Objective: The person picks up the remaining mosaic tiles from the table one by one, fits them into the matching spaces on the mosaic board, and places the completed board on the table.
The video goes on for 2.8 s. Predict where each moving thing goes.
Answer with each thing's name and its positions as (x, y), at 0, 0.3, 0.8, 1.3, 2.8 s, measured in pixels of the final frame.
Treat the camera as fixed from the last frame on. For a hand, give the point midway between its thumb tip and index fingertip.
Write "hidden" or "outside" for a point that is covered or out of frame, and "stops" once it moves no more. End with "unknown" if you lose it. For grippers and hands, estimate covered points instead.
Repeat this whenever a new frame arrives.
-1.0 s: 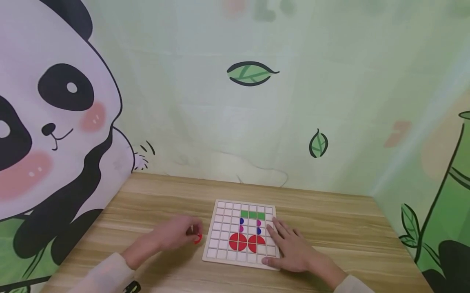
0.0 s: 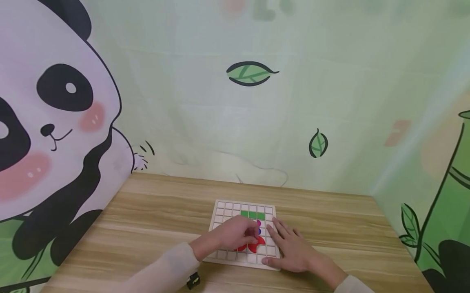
red quarter-circle mosaic tile: (247, 243) (261, 244) (260, 249) stops
left hand: (253, 233) (257, 233) (258, 237) (258, 237) (257, 242)

